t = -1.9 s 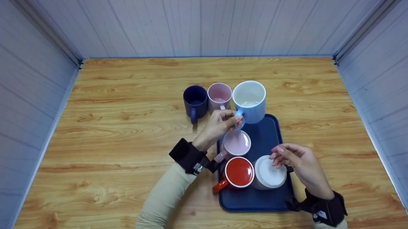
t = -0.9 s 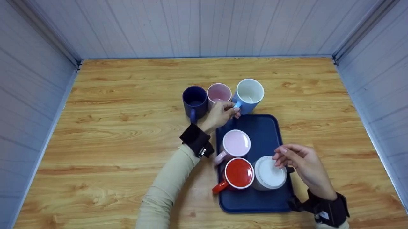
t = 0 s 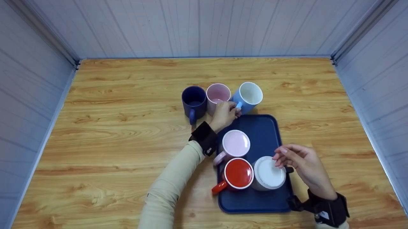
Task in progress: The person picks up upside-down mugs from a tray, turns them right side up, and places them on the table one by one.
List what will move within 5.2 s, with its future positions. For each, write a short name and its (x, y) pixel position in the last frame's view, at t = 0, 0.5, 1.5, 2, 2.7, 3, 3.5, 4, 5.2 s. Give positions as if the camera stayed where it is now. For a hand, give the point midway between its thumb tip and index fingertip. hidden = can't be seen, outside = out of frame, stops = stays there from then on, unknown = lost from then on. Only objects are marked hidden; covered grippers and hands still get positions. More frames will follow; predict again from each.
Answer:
left hand: (238, 109) (238, 109) (236, 109) (234, 107) (238, 113) (238, 114) (235, 114) (225, 127) (222, 156)
right hand: (276, 150) (278, 150) (278, 150) (277, 149) (279, 149) (280, 149) (282, 147) (288, 148) (289, 155)

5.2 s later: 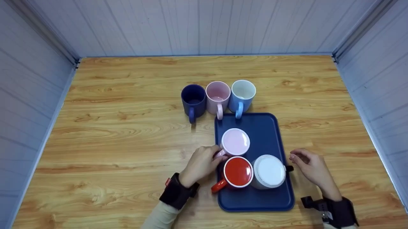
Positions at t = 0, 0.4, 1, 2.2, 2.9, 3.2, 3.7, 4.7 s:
pink mug: (235, 144) (235, 144) (236, 142) (231, 131) (244, 135) (250, 139) (255, 140) (261, 138)
left hand: (222, 155) (220, 152) (222, 148) (217, 139) (225, 144) (231, 148) (237, 150) (245, 154)
right hand: (289, 154) (287, 156) (288, 156) (291, 151) (280, 161) (266, 170) (252, 169) (259, 163)

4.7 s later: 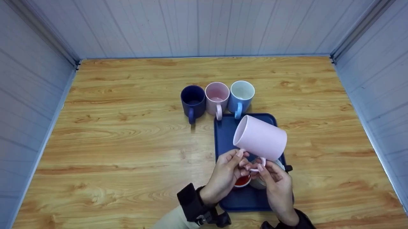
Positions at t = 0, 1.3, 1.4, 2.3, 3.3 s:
pink mug: (260, 138) (267, 135) (269, 133) (299, 109) (286, 100)
left hand: (244, 153) (250, 153) (247, 150) (221, 137) (206, 138)
right hand: (258, 163) (274, 160) (276, 158) (302, 129) (288, 115)

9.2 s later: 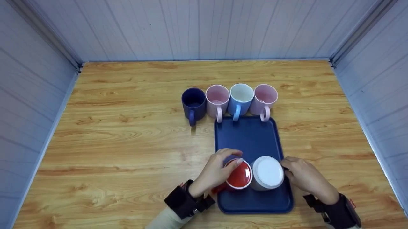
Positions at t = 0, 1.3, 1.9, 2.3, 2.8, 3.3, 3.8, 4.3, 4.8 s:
white ribbed mug with black handle: (267, 174) (274, 171) (279, 161) (276, 151) (263, 137) (254, 132) (250, 128) stops
left hand: (240, 156) (232, 152) (231, 152) (232, 154) (237, 156) (241, 156) (239, 151) stops
right hand: (280, 169) (292, 173) (296, 172) (288, 168) (270, 157) (259, 154) (252, 153) (248, 152) (247, 154)

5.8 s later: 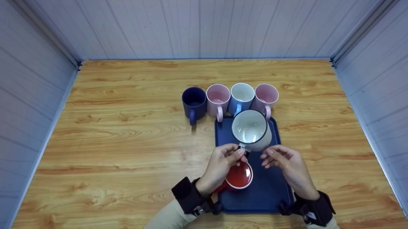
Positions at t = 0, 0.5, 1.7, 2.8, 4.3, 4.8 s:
white ribbed mug with black handle: (252, 130) (257, 126) (289, 119) (294, 114) (289, 103) (288, 101)
left hand: (243, 151) (249, 145) (284, 133) (290, 124) (285, 116) (287, 115)
right hand: (266, 151) (288, 143) (302, 142) (306, 144) (306, 144) (309, 145)

